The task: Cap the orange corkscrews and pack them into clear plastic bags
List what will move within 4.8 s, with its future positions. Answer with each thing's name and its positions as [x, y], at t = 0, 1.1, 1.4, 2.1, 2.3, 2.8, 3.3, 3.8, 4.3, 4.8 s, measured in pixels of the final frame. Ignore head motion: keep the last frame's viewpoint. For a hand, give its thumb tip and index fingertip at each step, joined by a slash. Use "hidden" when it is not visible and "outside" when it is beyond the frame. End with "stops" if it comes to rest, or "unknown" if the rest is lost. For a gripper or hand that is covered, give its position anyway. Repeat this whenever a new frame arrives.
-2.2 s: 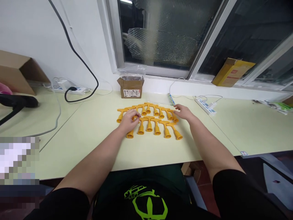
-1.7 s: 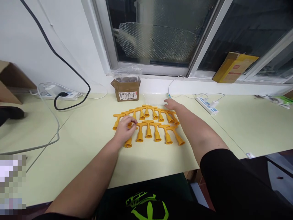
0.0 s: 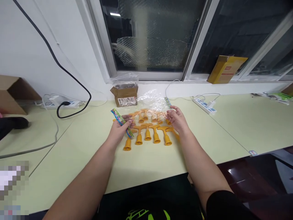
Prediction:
clear plastic bag with colorful header: [144, 110] [141, 116] [142, 116] [143, 114] [142, 115] [142, 116] [145, 123] [154, 129] [156, 130] [157, 129]
left hand: [133, 120]/[130, 117] [127, 117]/[122, 113] [129, 119]/[124, 115] [128, 118]/[125, 115] [128, 119]/[125, 115] [127, 117]/[126, 115] [128, 117]/[129, 117] [135, 121]/[139, 121] [135, 121]/[138, 123] [136, 124]/[132, 126]
right hand: [169, 111]/[171, 108] [162, 116]/[165, 117] [162, 116]/[164, 116] [164, 117]/[169, 113] [164, 117]/[169, 114] [161, 119]/[162, 116] [162, 122]/[158, 119] [155, 122]/[145, 124] [160, 117]/[144, 119] [159, 117]/[147, 115]

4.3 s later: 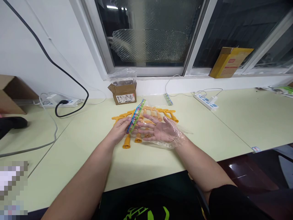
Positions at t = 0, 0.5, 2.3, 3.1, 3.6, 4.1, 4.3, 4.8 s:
clear plastic bag with colorful header: [156, 127] [156, 127] [154, 132] [155, 132] [151, 124] [148, 119] [148, 111] [144, 122]
left hand: [133, 119]/[137, 121] [134, 122]/[131, 124] unknown
right hand: [159, 114]/[143, 116] [158, 114]/[146, 112] [155, 119]/[139, 119] [152, 119]/[141, 116] [159, 118]/[151, 109] [164, 110]/[156, 105] [166, 107]/[159, 102] [151, 118]/[146, 110]

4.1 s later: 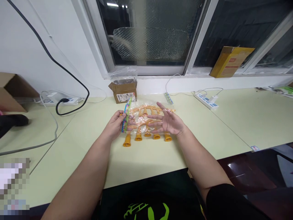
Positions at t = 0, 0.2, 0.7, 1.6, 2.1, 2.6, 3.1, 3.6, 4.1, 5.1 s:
clear plastic bag with colorful header: [148, 118] [149, 110] [144, 120] [130, 114] [129, 114] [129, 114] [127, 112] [125, 113] [128, 112] [141, 116]
orange corkscrew: hidden hidden hidden [178, 132] [179, 133] [174, 120] [155, 114] [155, 115] [148, 114] [135, 119]
left hand: [127, 114]/[125, 115] [123, 113]/[129, 111] [138, 119]/[137, 111] [116, 110]/[116, 110] [113, 111]/[115, 111] [112, 111]/[114, 111] [110, 111]/[113, 109] [107, 110]/[110, 109] [119, 112]/[118, 107] [137, 118]/[132, 110]
right hand: [164, 109]/[156, 104] [167, 106]/[159, 101] [152, 117]/[146, 108] [172, 117]/[172, 114] [172, 130]/[174, 119] [174, 118]/[171, 108] [164, 112]/[167, 112] [163, 113]/[166, 112] [156, 117]/[159, 111] [144, 127]/[144, 132]

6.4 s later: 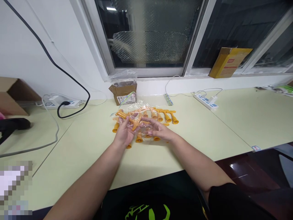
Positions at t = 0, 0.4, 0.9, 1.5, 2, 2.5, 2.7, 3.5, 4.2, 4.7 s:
clear plastic bag with colorful header: [135, 116] [136, 117] [131, 116] [132, 116] [131, 116] [129, 114] [129, 115] [132, 116] [140, 121] [136, 118]
orange corkscrew: [128, 118] [125, 118] [124, 117] [123, 117] [122, 117] [121, 117] [122, 117] [125, 117] [134, 121] [126, 118]
orange corkscrew: [174, 117] [174, 117] [174, 117] [177, 111] [170, 110] [164, 116] [157, 125] [146, 119] [141, 114] [128, 113]
left hand: [130, 115]/[129, 111] [123, 114]/[129, 112] [118, 114]/[126, 112] [117, 114]/[124, 111] [116, 114]/[122, 111] [115, 115]/[122, 111] [115, 115]/[121, 111] [120, 114]/[130, 111] [128, 116]/[136, 111] [119, 115]/[128, 109]
right hand: [148, 134]/[141, 119] [159, 121]/[158, 121] [173, 117]/[174, 115] [177, 111]/[176, 108] [172, 110]/[173, 108] [172, 121]/[165, 117] [168, 128]/[160, 123] [152, 127]/[149, 120] [149, 121]/[148, 116] [157, 117]/[156, 115]

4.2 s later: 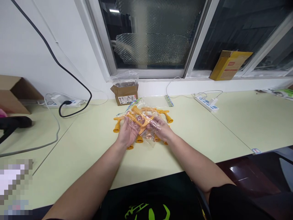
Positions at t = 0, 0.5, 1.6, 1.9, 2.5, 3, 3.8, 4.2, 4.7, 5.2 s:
clear plastic bag with colorful header: [141, 122] [137, 118] [132, 117] [132, 117] [133, 117] [141, 121] [139, 120] [136, 118] [131, 118] [131, 118]
orange corkscrew: [135, 121] [127, 118] [125, 119] [125, 118] [126, 117] [133, 120] [131, 119] [125, 118] stops
orange corkscrew: [142, 115] [130, 113] [128, 114] [128, 114] [128, 114] [136, 116] [135, 115] [128, 115] stops
orange corkscrew: [167, 136] [167, 136] [166, 136] [164, 121] [144, 117] [142, 118] [141, 115] [131, 112] stops
left hand: [129, 116]/[137, 112] [120, 115]/[130, 109] [119, 115]/[127, 109] [119, 115]/[127, 109] [121, 115]/[130, 110] [131, 118]/[136, 113] [135, 119]/[142, 117] [123, 115]/[131, 111] stops
right hand: [150, 121]/[149, 117] [158, 118]/[157, 116] [167, 126]/[170, 123] [170, 113]/[171, 111] [152, 125]/[152, 122] [150, 123]/[149, 118] [149, 119]/[150, 126] [160, 115]/[160, 119] [152, 133]/[154, 127] [159, 132]/[160, 129]

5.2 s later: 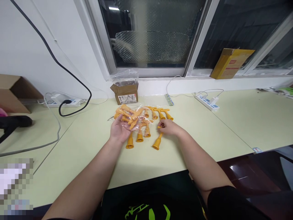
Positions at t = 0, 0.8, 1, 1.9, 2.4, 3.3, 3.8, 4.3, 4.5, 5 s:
clear plastic bag with colorful header: [131, 117] [131, 116] [132, 116] [137, 119] [135, 116] [139, 119] [138, 119] [142, 119] [140, 120] [136, 118]
orange corkscrew: [124, 117] [123, 117] [123, 117] [129, 119] [129, 119] [133, 121] [132, 121] [135, 122] [134, 123] [131, 123]
orange corkscrew: [126, 114] [124, 113] [125, 113] [131, 115] [131, 115] [136, 117] [135, 116] [138, 118] [137, 118] [132, 117]
orange corkscrew: [130, 111] [129, 110] [129, 111] [136, 113] [136, 113] [139, 114] [139, 113] [141, 115] [140, 114] [135, 112]
orange corkscrew: [159, 139] [150, 115] [151, 115] [145, 113] [145, 112] [144, 112] [144, 112] [146, 113] [145, 112] [140, 111]
left hand: [123, 114]/[130, 110] [125, 115]/[129, 110] [126, 115]/[130, 111] [131, 116]/[134, 112] [133, 117]/[134, 112] [137, 119]/[140, 117] [135, 120]/[138, 116] [137, 122]/[140, 118] [137, 122]/[142, 118] [128, 116]/[137, 112]
right hand: [160, 131]/[160, 128] [156, 120]/[155, 116] [157, 121]/[154, 115] [154, 120]/[153, 114] [152, 118]/[152, 116] [152, 119]/[151, 119] [150, 121]/[151, 119] [151, 118]/[153, 118] [151, 119]/[153, 123] [155, 118]/[154, 120]

